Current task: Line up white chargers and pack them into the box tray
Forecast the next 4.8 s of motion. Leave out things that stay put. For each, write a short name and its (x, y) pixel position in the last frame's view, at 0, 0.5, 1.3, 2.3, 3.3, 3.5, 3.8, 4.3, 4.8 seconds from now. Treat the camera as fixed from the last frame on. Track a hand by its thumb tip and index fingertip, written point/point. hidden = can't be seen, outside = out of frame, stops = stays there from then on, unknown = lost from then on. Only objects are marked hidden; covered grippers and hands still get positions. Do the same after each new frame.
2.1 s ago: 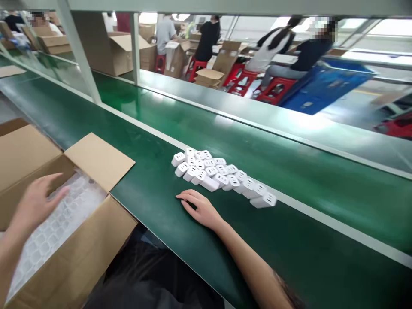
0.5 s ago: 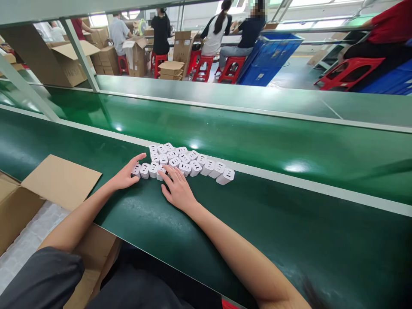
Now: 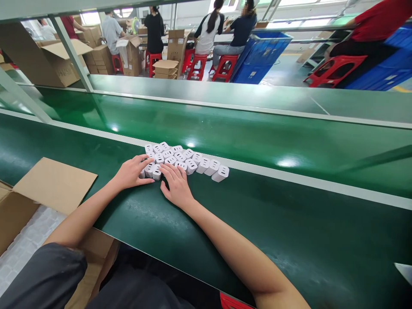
white USB charger: (149, 171) hidden hidden (153, 176) (168, 187) stops
white USB charger: (156, 172) (147, 173) (153, 176) (161, 177) (175, 189) stops
white USB charger: hidden (159, 171) (170, 175) (190, 183) (193, 189) (193, 190) (198, 191) (191, 188) (190, 191)
left hand: (153, 180)/(153, 160) (150, 179)/(150, 170) (154, 183)/(155, 169) (158, 181)/(158, 167) (170, 195)/(172, 180) (170, 195)/(172, 180) (170, 194)/(172, 180) (171, 194)/(172, 180) (168, 191)/(169, 174)
right hand: (164, 180)/(158, 169) (163, 178)/(158, 171) (173, 181)/(170, 170) (187, 190)/(188, 176) (188, 196)/(187, 181) (183, 196)/(188, 184) (185, 194)/(191, 180) (183, 189)/(186, 176) (196, 183)/(191, 173)

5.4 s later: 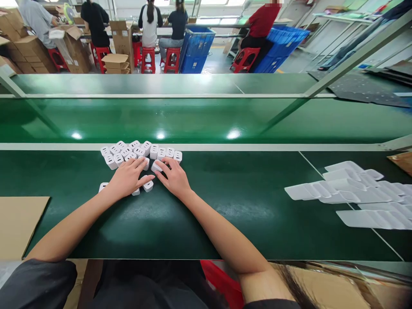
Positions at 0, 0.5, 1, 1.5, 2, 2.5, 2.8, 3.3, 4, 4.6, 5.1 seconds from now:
white USB charger: (148, 185) (148, 185) (148, 185) (148, 185) (148, 185) (148, 185) hidden hidden hidden hidden (138, 189)
white USB charger: (145, 163) (155, 180) (157, 187) (157, 187) (157, 187) (157, 187) (157, 187) (157, 187) (144, 189) (136, 190) (146, 188)
white USB charger: (157, 167) (164, 175) (155, 190) stops
white USB charger: (154, 151) (154, 151) (158, 155) (162, 159) (166, 164) hidden hidden hidden hidden (165, 191) (165, 191)
white USB charger: (162, 153) (162, 153) (161, 155) (166, 160) (172, 165) (175, 169) (176, 171) (179, 175) (168, 186) (174, 191) (174, 191)
white USB charger: (170, 153) (170, 153) (170, 153) (175, 160) (182, 162) (183, 163) (186, 168) (187, 177) (177, 184) (175, 192) (186, 193)
white USB charger: (178, 156) (178, 156) (176, 160) (185, 163) (192, 169) (195, 167) (197, 167) (198, 175) (187, 184) (185, 194) (194, 194)
left hand: (153, 177)/(148, 161) (156, 188)/(158, 177) (160, 170)/(161, 155) (154, 159)/(166, 155) (168, 160)/(171, 154) (181, 169)/(182, 156) (183, 175)/(183, 163) (182, 185)/(185, 168) (167, 195)/(165, 178) (143, 201)/(141, 177) (142, 197)/(142, 176)
right hand: (157, 171)/(154, 164) (172, 175)/(159, 162) (172, 164)/(169, 149) (182, 165)/(172, 157) (192, 175)/(181, 157) (199, 173)/(190, 149) (201, 169)/(188, 158) (198, 177)/(184, 166) (175, 193)/(169, 180) (172, 202)/(167, 182) (179, 202)/(173, 180)

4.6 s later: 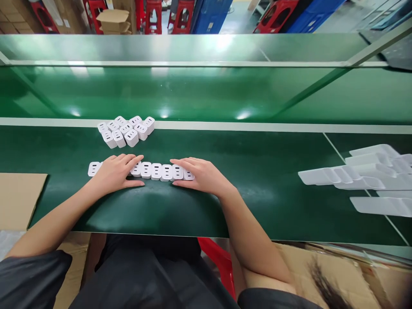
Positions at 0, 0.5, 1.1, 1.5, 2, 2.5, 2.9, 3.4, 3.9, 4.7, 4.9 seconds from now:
white USB charger: (136, 169) (147, 169) stops
white USB charger: (156, 171) (156, 171) (156, 171) (156, 171) (156, 171) (156, 171) (156, 171) (169, 165) (189, 150) stops
white USB charger: (167, 172) (167, 172) (167, 172) (167, 172) (167, 172) (167, 172) (167, 172) (180, 169) (201, 154) stops
white USB charger: (178, 172) (190, 173) (190, 173) (190, 173) (190, 173) (190, 173) (190, 173) (190, 173) (190, 173) (168, 169) (166, 170)
white USB charger: (189, 174) (199, 176) (201, 177) (200, 178) (201, 179) (212, 168) (217, 164) stops
left hand: (144, 180)/(142, 156) (143, 176)/(143, 155) (142, 175)/(143, 154) (143, 175)/(145, 154) (142, 175)/(146, 154) (143, 176)/(144, 155) (144, 176)/(143, 156) (145, 176)/(143, 157) (144, 176)/(143, 156) (130, 179)/(131, 158) (129, 179)/(131, 158)
right hand: (174, 182)/(170, 161) (182, 182)/(177, 159) (194, 180)/(188, 164) (193, 181)/(188, 167) (192, 181)/(188, 168) (205, 170)/(201, 158) (180, 178)/(177, 161) (169, 170)/(167, 157) (190, 154)/(192, 141) (164, 176)/(158, 159) (156, 178)/(154, 157)

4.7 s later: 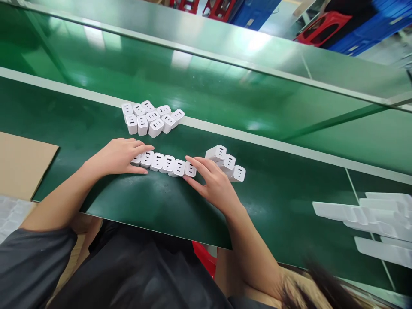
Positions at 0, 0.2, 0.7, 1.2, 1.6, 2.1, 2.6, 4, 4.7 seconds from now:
white USB charger: (121, 155) (121, 155) (121, 155) (121, 155) (121, 155) (158, 148) (191, 142) (203, 152) (203, 152)
white USB charger: (136, 159) (136, 159) (217, 156) stops
white USB charger: (147, 159) (146, 160) (146, 159) (146, 159) (146, 159) (146, 159) (146, 159) (149, 179) (159, 179)
white USB charger: (157, 161) (157, 161) (166, 149) (196, 161) (218, 169) stops
white USB charger: (168, 164) (168, 164) (168, 164) (168, 164) (168, 164) (168, 164) (168, 164) (160, 179) (170, 180)
white USB charger: (179, 167) (179, 167) (179, 167) (179, 167) (179, 167) (179, 167) (179, 167) (171, 181) (183, 181)
white USB charger: (191, 169) (188, 170) (188, 170) (188, 170) (188, 170) (188, 170) (188, 170) (182, 187) (193, 186)
left hand: (148, 171)/(151, 148) (147, 171)/(150, 148) (131, 141)/(136, 137) (126, 143)/(129, 143) (117, 126)/(123, 140) (118, 127)/(122, 140) (119, 138)/(122, 142) (163, 186)/(166, 170) (168, 188)/(173, 172)
right hand: (186, 176)/(184, 157) (178, 177)/(181, 154) (166, 154)/(168, 132) (157, 158)/(158, 140) (116, 170)/(109, 140) (112, 166)/(107, 141) (180, 143)/(183, 127) (171, 190)/(171, 173) (173, 190)/(182, 160)

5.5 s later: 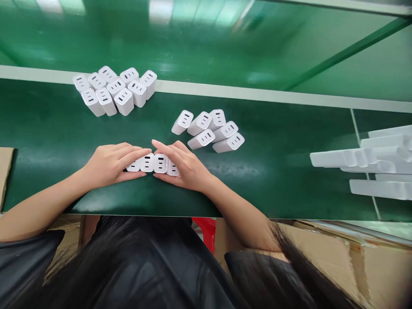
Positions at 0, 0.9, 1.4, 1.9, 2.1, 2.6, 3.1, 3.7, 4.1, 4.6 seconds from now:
white USB charger: (74, 150) (74, 150) (74, 150) (122, 163) (122, 164) hidden hidden (84, 202) (75, 220) (26, 247)
white USB charger: (133, 164) (134, 164) (134, 164) (134, 164) (134, 164) hidden hidden (57, 199) (39, 227) outside
white USB charger: (147, 162) (147, 164) (147, 164) (147, 164) (147, 164) (145, 165) (148, 164) (46, 184) (26, 217) outside
white USB charger: (160, 163) (160, 165) (160, 165) (160, 165) (160, 166) (158, 166) (159, 165) (28, 171) (6, 210) outside
white USB charger: (173, 167) (173, 168) (172, 168) (173, 169) (173, 169) (172, 169) (171, 166) (149, 172) (78, 169) (78, 169)
left hand: (144, 172)/(149, 153) (143, 186)/(149, 140) (127, 183)/(135, 128) (131, 180)/(142, 137) (133, 178)/(142, 140) (152, 184)/(152, 150) (157, 175)/(156, 155) (12, 171)/(50, 164) outside/(33, 203) outside
right hand: (155, 172)/(152, 142) (155, 179)/(153, 140) (156, 179)/(153, 140) (154, 177)/(150, 143) (153, 176)/(150, 143) (171, 173)/(161, 134) (172, 150)/(160, 136) (138, 161)/(142, 170) (24, 218)/(5, 203) outside

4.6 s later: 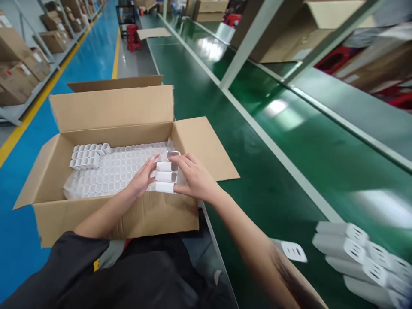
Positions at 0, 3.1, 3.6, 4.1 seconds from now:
right hand: (173, 182)/(167, 161) (160, 170)/(153, 169) (176, 173)/(167, 165) (276, 251)/(312, 240)

